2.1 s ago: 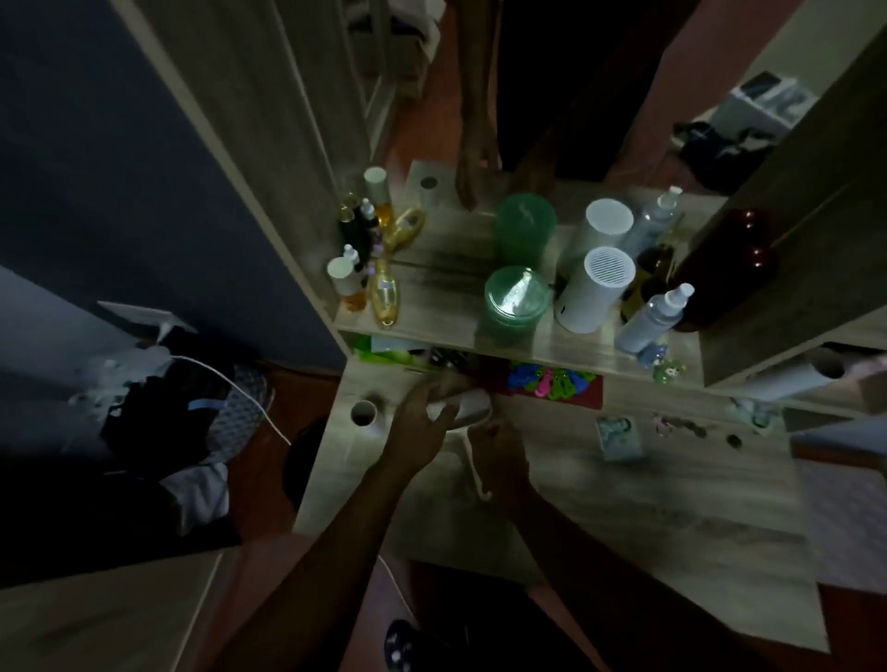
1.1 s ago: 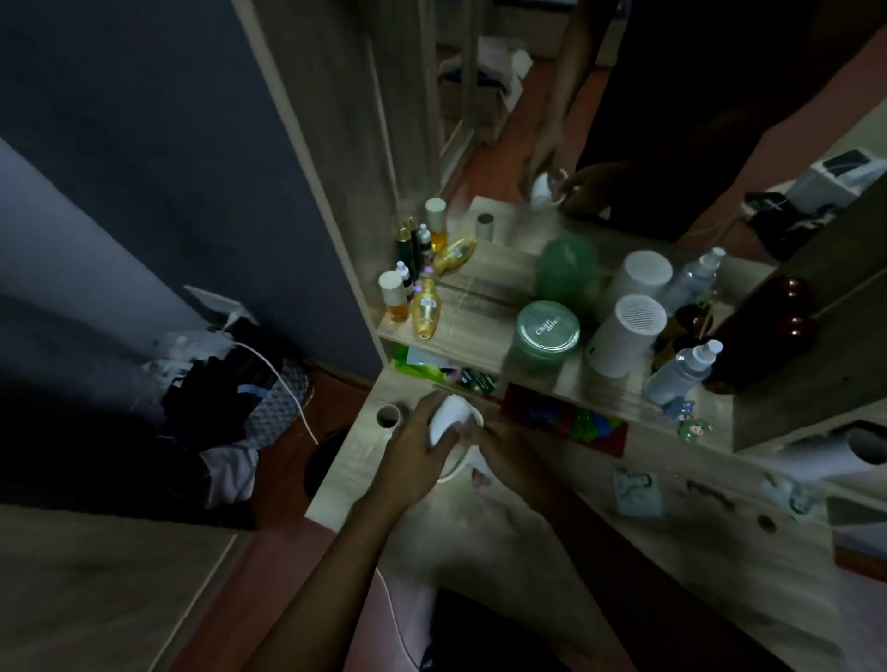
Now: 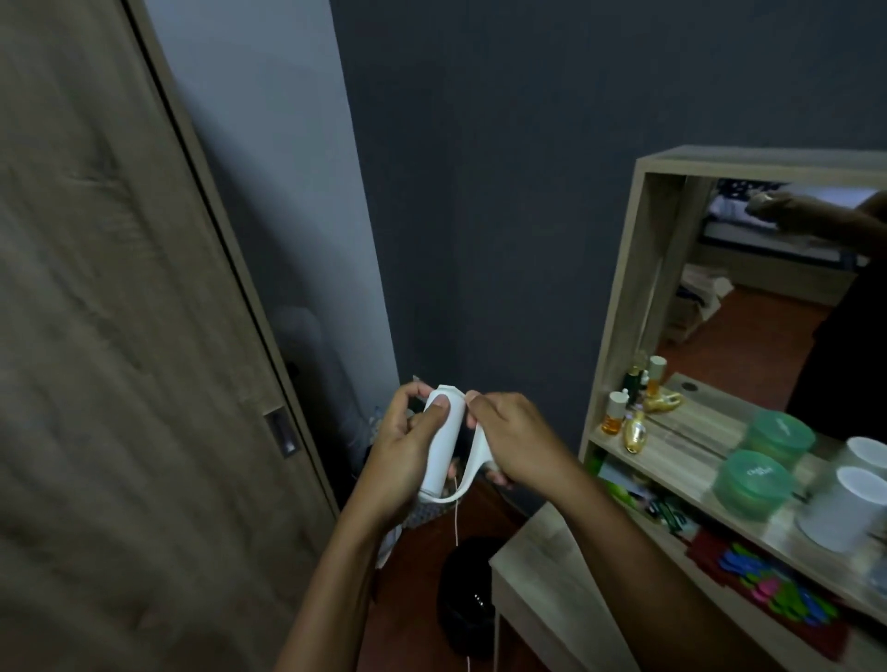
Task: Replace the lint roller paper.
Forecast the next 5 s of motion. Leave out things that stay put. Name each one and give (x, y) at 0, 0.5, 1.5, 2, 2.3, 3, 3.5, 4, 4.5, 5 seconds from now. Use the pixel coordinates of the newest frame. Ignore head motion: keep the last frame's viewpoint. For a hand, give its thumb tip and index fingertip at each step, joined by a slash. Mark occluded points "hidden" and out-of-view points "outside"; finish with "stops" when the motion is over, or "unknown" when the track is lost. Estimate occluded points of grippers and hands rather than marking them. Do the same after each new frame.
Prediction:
white lint roller handle: (478, 454) (518, 428) (693, 447) (670, 577) (665, 597) (714, 538) stops
thin used lint roll: (442, 442) (469, 417) (621, 414) (629, 494) (626, 510) (635, 520) (635, 533) (623, 526) (600, 494) (605, 487)
round white end cap: hidden hidden hidden hidden hidden hidden (644, 498) (637, 536) (645, 531) (654, 526)
round white end cap: hidden hidden hidden hidden hidden hidden hidden hidden (643, 499) (662, 510)
left hand: (447, 399)/(442, 398) (475, 372)/(473, 370) (618, 383)/(611, 388) (627, 461)/(618, 468) (627, 476)/(618, 483) (639, 489)/(635, 491) (636, 500)/(636, 499) (617, 500)/(630, 515) (591, 471)/(582, 469) (597, 471)/(588, 466)
right hand: (472, 392)/(471, 430) (510, 373)/(503, 414) (680, 426)/(667, 444) (661, 552)/(665, 562) (656, 569)/(655, 584) (650, 483)/(639, 482) (644, 500)/(638, 498) (632, 543)/(630, 536) (641, 511)/(630, 509) (633, 510)/(619, 503)

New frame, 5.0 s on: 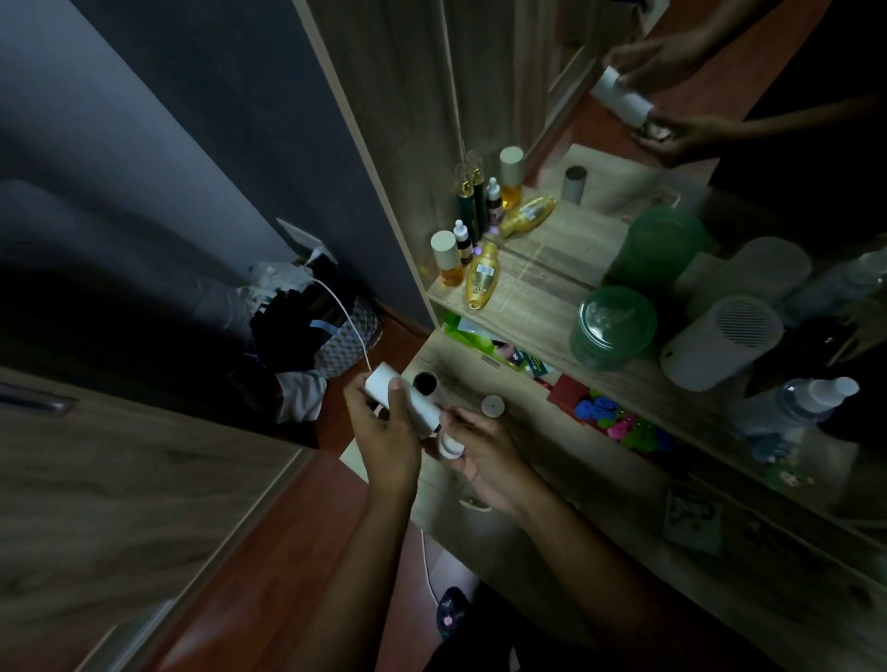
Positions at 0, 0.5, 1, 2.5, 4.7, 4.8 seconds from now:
thin used lint roll: (405, 400) (406, 420) (431, 436) (416, 445) hidden hidden
round white end cap: (450, 445) (487, 452) (525, 420) (520, 438) stops
left hand: (392, 382)/(382, 375) (399, 399)/(380, 387) (430, 411)/(409, 397) (398, 410)/(409, 406) unknown
right hand: (444, 419)/(428, 412) (490, 430)/(478, 423) (519, 423)/(519, 401) (456, 422)/(448, 406) unknown

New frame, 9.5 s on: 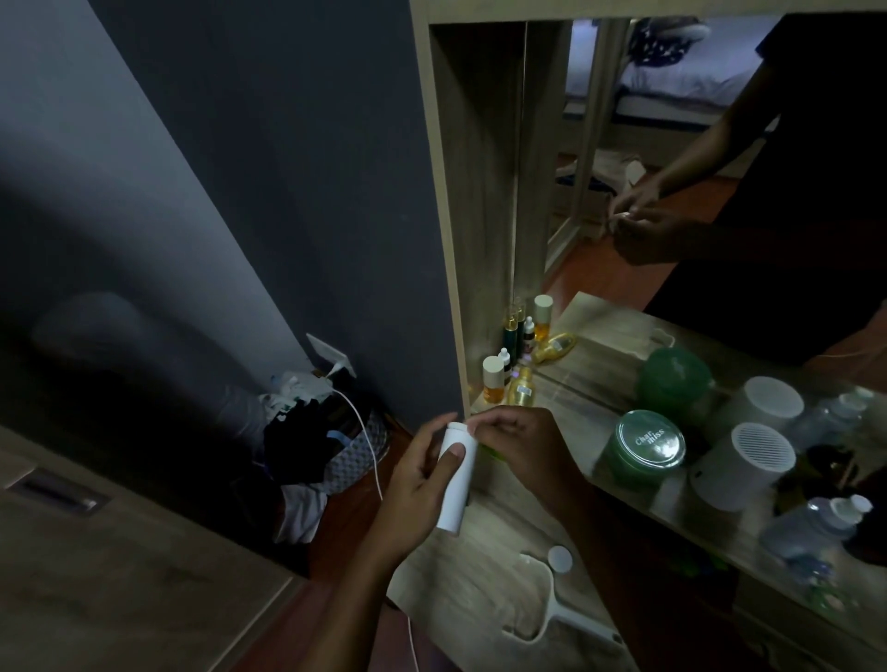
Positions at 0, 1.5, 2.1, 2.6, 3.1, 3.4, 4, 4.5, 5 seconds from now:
thick fresh lint roll: (456, 479) (481, 481) (463, 468) (452, 451) (449, 451) (448, 452) (455, 446) (452, 444) (444, 439)
round white end cap: (560, 558) (555, 551) (519, 486) (484, 470) (481, 473) (481, 474) (487, 468) (484, 463) (484, 457)
left hand: (462, 442)/(458, 412) (471, 452)/(464, 450) (450, 441)/(450, 445) (434, 422)/(432, 431) (429, 422)/(426, 432) (430, 425)/(427, 434) (434, 420)/(435, 429) (430, 417)/(429, 428) (426, 413)/(425, 425)
right hand: (477, 427)/(468, 422) (554, 556)/(549, 534) (523, 490)/(526, 481) (490, 468)/(491, 459) (486, 468)/(487, 459) (485, 466)/(487, 459) (496, 457)/(491, 457) (496, 452)/(489, 445) (488, 453)/(486, 438)

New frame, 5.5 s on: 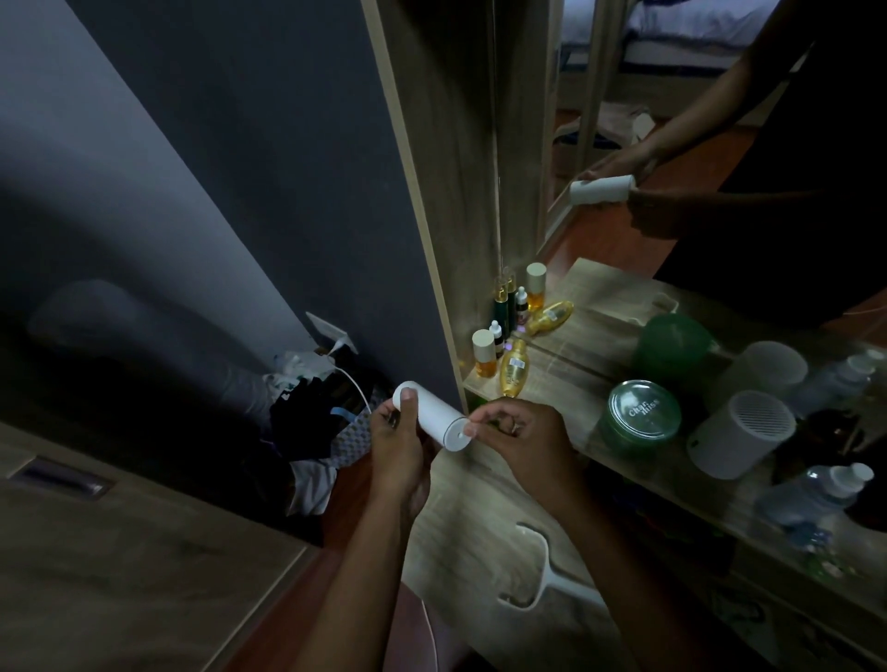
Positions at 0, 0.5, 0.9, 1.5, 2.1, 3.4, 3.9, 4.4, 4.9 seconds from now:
white lint roller handle: (550, 576) (550, 576) (550, 576) (550, 577) (544, 559) (351, 448) (329, 439) (338, 436) (333, 432)
thick fresh lint roll: (431, 416) (440, 409) (440, 409) (469, 436) (476, 431) (308, 435) (289, 433) (297, 431) (298, 427)
round white end cap: (459, 434) (469, 437) (463, 443) (488, 472) (493, 464) (329, 480) (304, 477) hidden hidden
left hand: (409, 390)/(409, 400) (428, 397)/(419, 389) (437, 402)/(418, 379) (472, 431)/(454, 405) (477, 423)/(465, 399) (303, 425)/(291, 389) (275, 426)/(276, 387) (285, 425)/(284, 382) (284, 428)/(283, 373)
right hand: (467, 427)/(471, 422) (478, 427)/(485, 426) (475, 437)/(480, 433) (528, 540)/(541, 545) (529, 540)/(540, 546) (359, 388)/(390, 420) (333, 383)/(366, 410) (347, 375)/(373, 407) (339, 368)/(358, 397)

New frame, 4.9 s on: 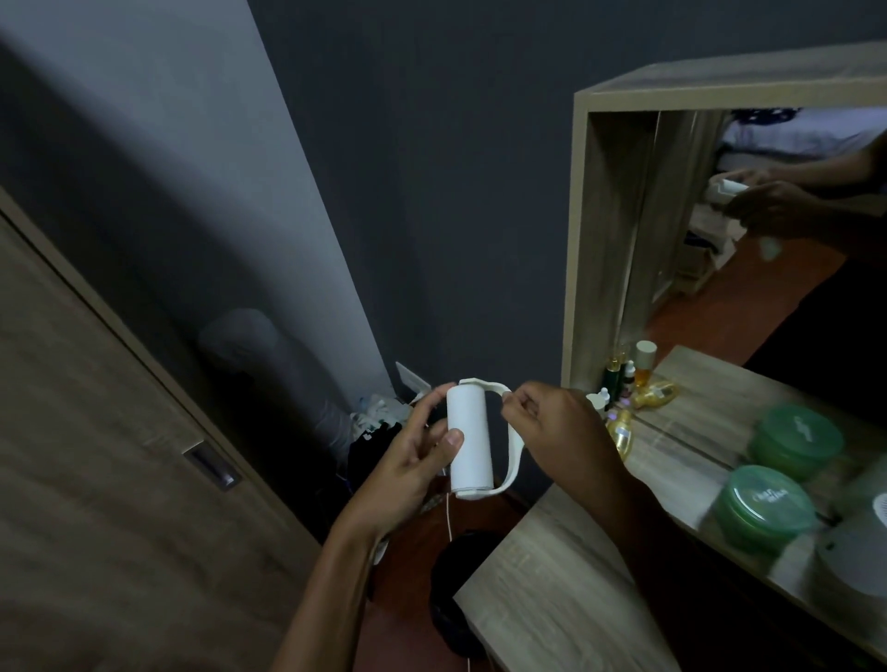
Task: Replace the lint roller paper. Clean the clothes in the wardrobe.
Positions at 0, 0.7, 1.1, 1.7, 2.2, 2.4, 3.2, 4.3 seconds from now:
white lint roller handle: (516, 441) (515, 447) (511, 434) (458, 428) (248, 407) (185, 405) (112, 372) outside
thick fresh lint roll: (468, 438) (468, 438) (463, 419) (431, 397) (261, 383) (202, 382) (127, 364) outside
wooden sliding wardrobe door: (118, 492) (118, 492) (118, 492) (118, 492) (118, 492) outside outside outside
left hand: (462, 435)/(459, 392) (461, 434)/(452, 375) (453, 404)/(456, 380) (412, 384)/(428, 400) (210, 426)/(218, 446) (168, 446)/(165, 466) (188, 452)/(181, 465) outside
right hand: (506, 395)/(518, 422) (502, 400)/(516, 419) (502, 391)/(513, 416) (465, 392)/(465, 411) (263, 429)/(295, 397) (217, 422)/(236, 399) (144, 397)/(157, 378) outside

